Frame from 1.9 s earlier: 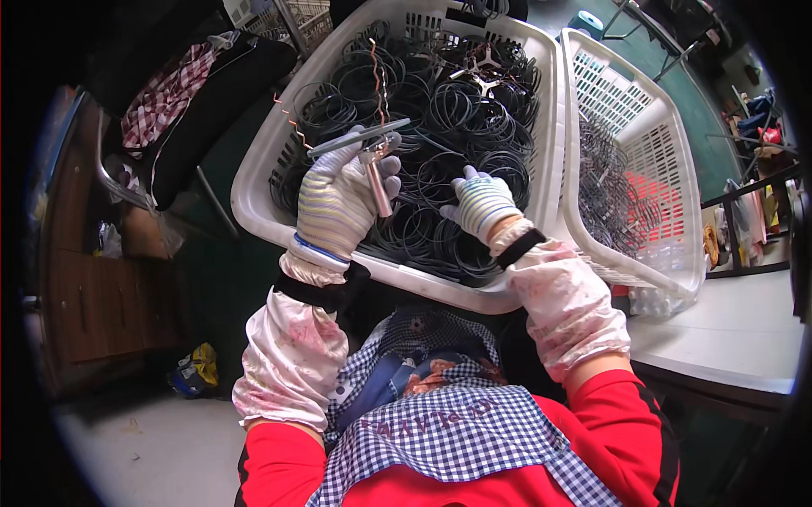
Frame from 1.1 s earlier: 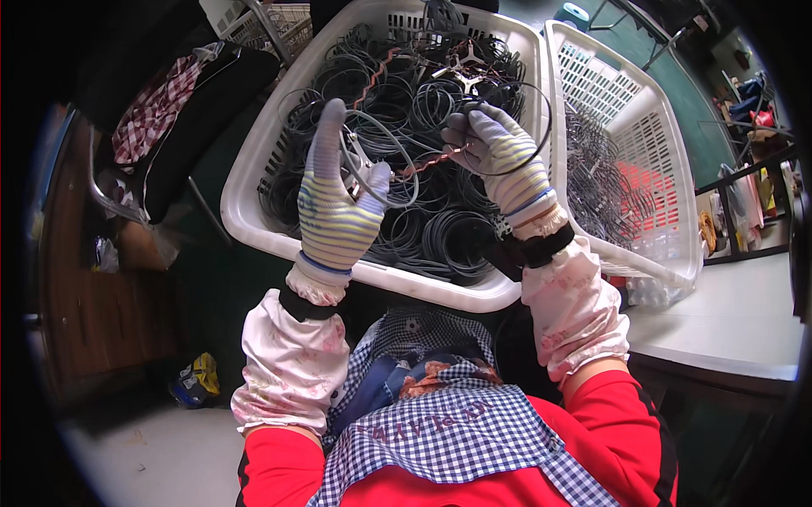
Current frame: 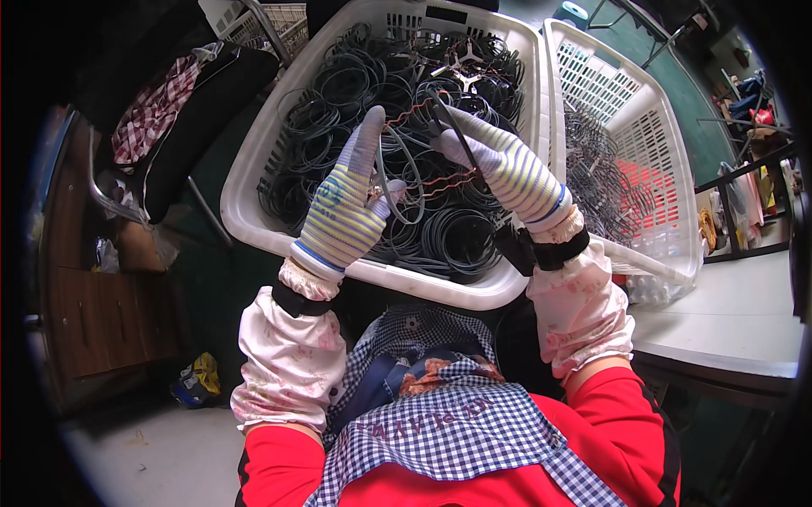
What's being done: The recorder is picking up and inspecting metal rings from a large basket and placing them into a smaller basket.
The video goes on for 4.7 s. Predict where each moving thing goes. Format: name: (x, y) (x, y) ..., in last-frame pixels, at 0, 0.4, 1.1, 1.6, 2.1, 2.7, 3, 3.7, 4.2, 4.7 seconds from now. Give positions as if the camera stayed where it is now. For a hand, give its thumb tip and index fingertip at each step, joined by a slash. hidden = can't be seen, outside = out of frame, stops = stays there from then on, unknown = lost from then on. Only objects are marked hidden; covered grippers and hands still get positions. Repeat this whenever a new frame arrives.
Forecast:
three-pronged metal frame with grey ring: (403, 167) (396, 164) (394, 157) (392, 158) (383, 160) (379, 160) (381, 160) (375, 149) (389, 159) (380, 159)
dark metal ring: (458, 136) (435, 122) (426, 120) (411, 136) (395, 124) (384, 138) (385, 139) (376, 136) (399, 141) (383, 143)
left hand: (395, 184)/(375, 108) (393, 180)/(365, 105) (395, 174)/(363, 103) (388, 173)/(351, 107) (386, 162)/(378, 130) (377, 159)/(388, 142) (374, 164)/(375, 134) (375, 161)/(354, 132) (392, 175)/(343, 117) (377, 162)/(362, 129)
right hand: (462, 135)/(439, 111) (470, 129)/(439, 129) (433, 152)/(444, 122) (419, 171)/(409, 130) (451, 207)/(449, 90) (417, 214)/(418, 133) (423, 199)/(427, 135) (406, 194)/(423, 131) (392, 197)/(412, 132) (486, 119)/(475, 92)

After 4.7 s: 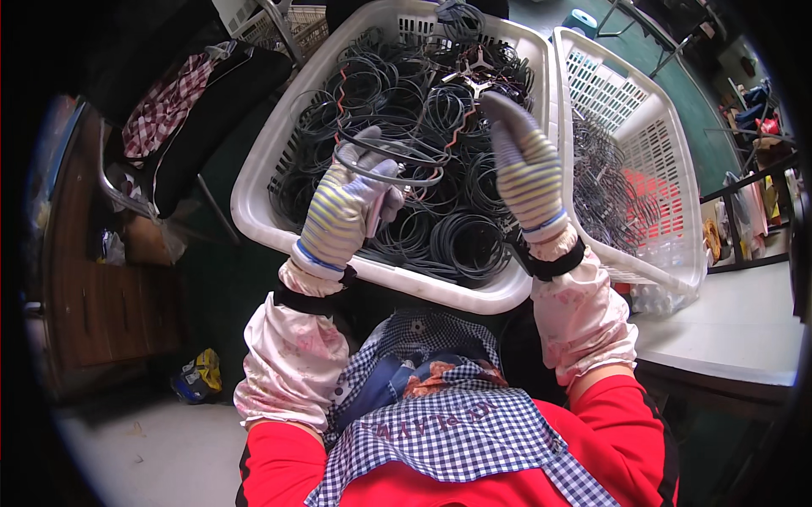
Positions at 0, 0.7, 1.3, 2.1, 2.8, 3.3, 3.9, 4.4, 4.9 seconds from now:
three-pronged metal frame with grey ring: (391, 162) (381, 158) (357, 146) (358, 149) (399, 163) (419, 189) (425, 194) (424, 190) (421, 177)
dark metal ring: (395, 147) (383, 145) (356, 131) (358, 138) (406, 158) (425, 187) (430, 194) (428, 190) (424, 177)
dark metal ring: hidden hidden hidden hidden (491, 121) (475, 131) (479, 152) (458, 152) (463, 141)
left hand: (389, 165)/(374, 132) (370, 164)/(389, 160) (348, 155)/(364, 151) (348, 152)/(358, 150) (399, 181)/(364, 113) (411, 205)/(412, 140) (424, 216)/(419, 143) (427, 213)/(408, 132) (424, 198)/(399, 124)
right hand: (496, 125)/(486, 98) (437, 156)/(432, 138) (417, 195)/(436, 191) (417, 149)/(405, 155) (520, 106)/(496, 112) (482, 128)/(467, 144) (466, 153)/(471, 148) (471, 168)/(461, 176) (457, 156)/(471, 163)

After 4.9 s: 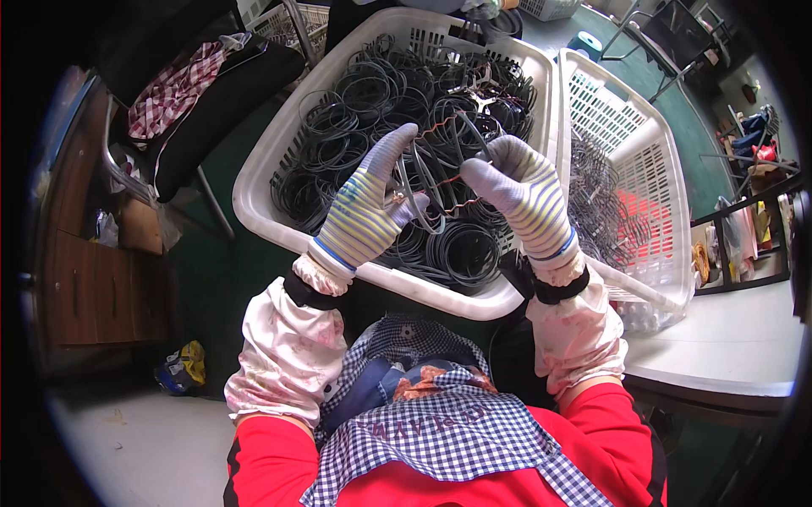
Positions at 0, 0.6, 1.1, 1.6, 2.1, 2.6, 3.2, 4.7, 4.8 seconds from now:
three-pronged metal frame with grey ring: (429, 181) (423, 177) (420, 179) (407, 173) (400, 164) (378, 151) (392, 156) (431, 183) (430, 184)
dark metal ring: (431, 181) (426, 173) (424, 169) (412, 157) (403, 152) (381, 138) (397, 147) (433, 182) (433, 182)
dark metal ring: (473, 150) (449, 145) (438, 146) (419, 139) (408, 137) (383, 122) (403, 135) (447, 175) (447, 175)
dark metal ring: hidden hidden hidden hidden hidden hidden (489, 129) (476, 144) (475, 145)
left hand: (430, 202)/(412, 129) (422, 195)/(400, 125) (417, 191)/(398, 125) (412, 181)/(411, 145) (396, 170)/(404, 154) (379, 164)/(386, 158) (388, 167)/(373, 127) (426, 206)/(412, 133) (426, 206)/(412, 133)
right hand: (466, 163)/(478, 172) (445, 178)/(461, 171) (503, 138)/(495, 118) (463, 160)/(457, 139) (465, 156)/(463, 133) (404, 222)/(427, 219) (486, 140)/(478, 138) (487, 158)/(484, 147) (483, 164)/(481, 150)

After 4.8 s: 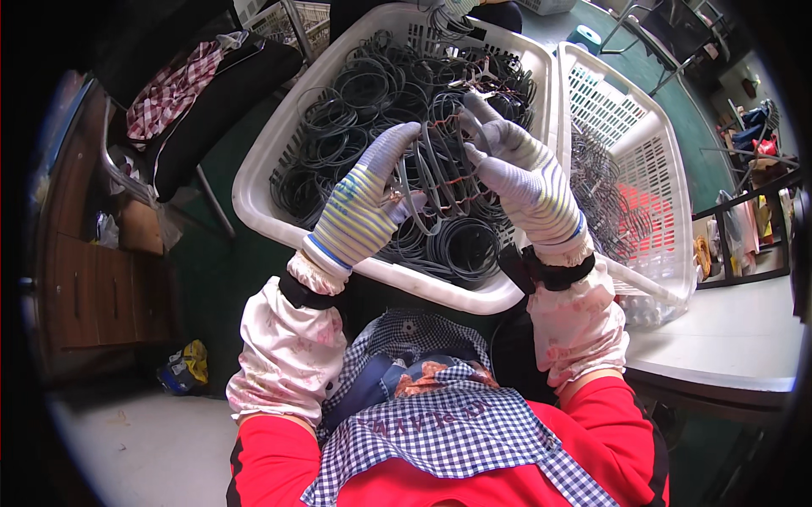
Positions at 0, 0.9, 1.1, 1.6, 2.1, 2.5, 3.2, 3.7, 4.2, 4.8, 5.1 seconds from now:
three-pronged metal frame with grey ring: (429, 177) (423, 175) (425, 174) (418, 161) (381, 139) (371, 137) (384, 148) (422, 173) (420, 175) (420, 172) (413, 152)
dark metal ring: (431, 176) (425, 168) (425, 172) (418, 160) (383, 134) (373, 132) (385, 144) (421, 173) (420, 174) (421, 170) (413, 151)
dark metal ring: (445, 169) (435, 158) (436, 160) (430, 151) (387, 120) (377, 118) (393, 132) (435, 165) (434, 166) (434, 161) (423, 139)
dark metal ring: (473, 137) (450, 141) (450, 142) (443, 142) (391, 106) (380, 103) (402, 118) (448, 158) (446, 159) (445, 152) (432, 129)
dark metal ring: hidden hidden hidden hidden hidden hidden (475, 142) (478, 138) (460, 135) (457, 139) (441, 120)
left hand: (426, 200)/(409, 127) (421, 199)/(406, 127) (422, 199)/(408, 129) (414, 187)/(391, 120) (378, 156)/(379, 149) (369, 153)/(370, 155) (379, 163)/(350, 111) (410, 196)/(399, 131) (411, 195)/(398, 128) (409, 192)/(399, 126) (408, 176)/(379, 113)
right hand: (481, 156)/(480, 142) (443, 187)/(438, 163) (444, 190)/(437, 167) (481, 144)/(469, 119) (470, 149)/(460, 134) (420, 210)/(428, 206) (502, 117)/(494, 112) (497, 133)/(490, 126) (484, 151)/(476, 145) (456, 160)/(452, 138) (492, 123)/(484, 111)

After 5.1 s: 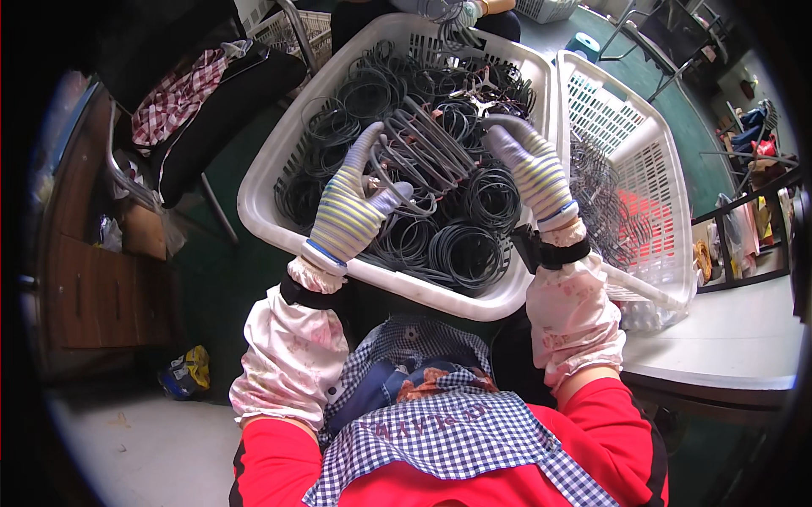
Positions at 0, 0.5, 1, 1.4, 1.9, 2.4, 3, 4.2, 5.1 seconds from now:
three-pronged metal frame with grey ring: (414, 162) (395, 132) (567, 68) (601, 182) (583, 188) (585, 166) hidden hidden hidden
dark metal ring: (414, 161) (396, 127) hidden hidden hidden hidden hidden hidden hidden
dark metal ring: (424, 150) (398, 112) hidden hidden hidden hidden hidden hidden hidden
dark metal ring: (433, 139) (398, 101) hidden hidden hidden hidden hidden hidden hidden
dark metal ring: (441, 131) (399, 89) hidden hidden hidden hidden hidden hidden hidden
three-pronged metal frame with copper wires: hidden hidden hidden hidden hidden (494, 92) (464, 95) (414, 150) (449, 149)
left hand: (409, 186)/(381, 124) (398, 179)/(407, 175) (439, 170)/(405, 132) (444, 176)/(413, 139) (448, 170)/(407, 140) (408, 165)/(384, 136) (290, 151)/(277, 133) (434, 184)/(411, 145) (420, 149)/(420, 139)
right hand: (491, 133)/(483, 122) (402, 217)/(401, 214) (537, 134)/(528, 130) (600, 198)/(604, 206) (563, 204)/(576, 208) (582, 176)/(593, 179) (477, 108)/(481, 108) (474, 118)/(456, 123) (458, 157)/(443, 160)

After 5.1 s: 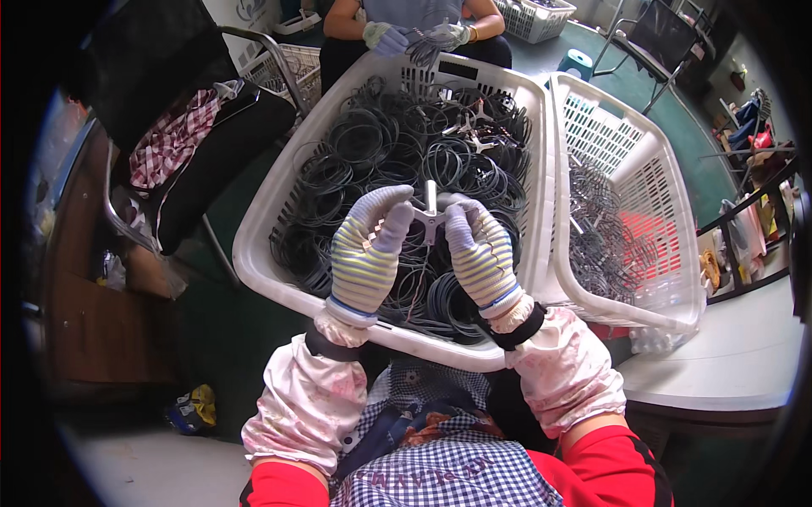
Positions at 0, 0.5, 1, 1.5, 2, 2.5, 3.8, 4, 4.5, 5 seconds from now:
three-pronged metal frame with copper wires: (430, 221) (442, 238) (440, 241) (478, 228) (487, 232) (479, 229) (431, 246) (403, 230) (359, 219) (392, 245)
left hand: (407, 207)/(409, 193) (406, 206)/(413, 222) (385, 196)/(412, 218) (429, 221)/(442, 241) (425, 220)/(446, 258) (420, 220)/(443, 261) (439, 247)/(387, 173) (394, 212)/(350, 163) (350, 205)/(302, 164) (427, 248)/(347, 167)
right hand: (450, 208)/(436, 211) (441, 217)/(429, 240) (448, 213)/(428, 233) (462, 197)/(459, 208) (478, 191)/(471, 197) (483, 184)/(468, 194) (431, 218)/(424, 257) (432, 244)/(426, 249) (477, 222)/(481, 208) (504, 178)/(500, 173)

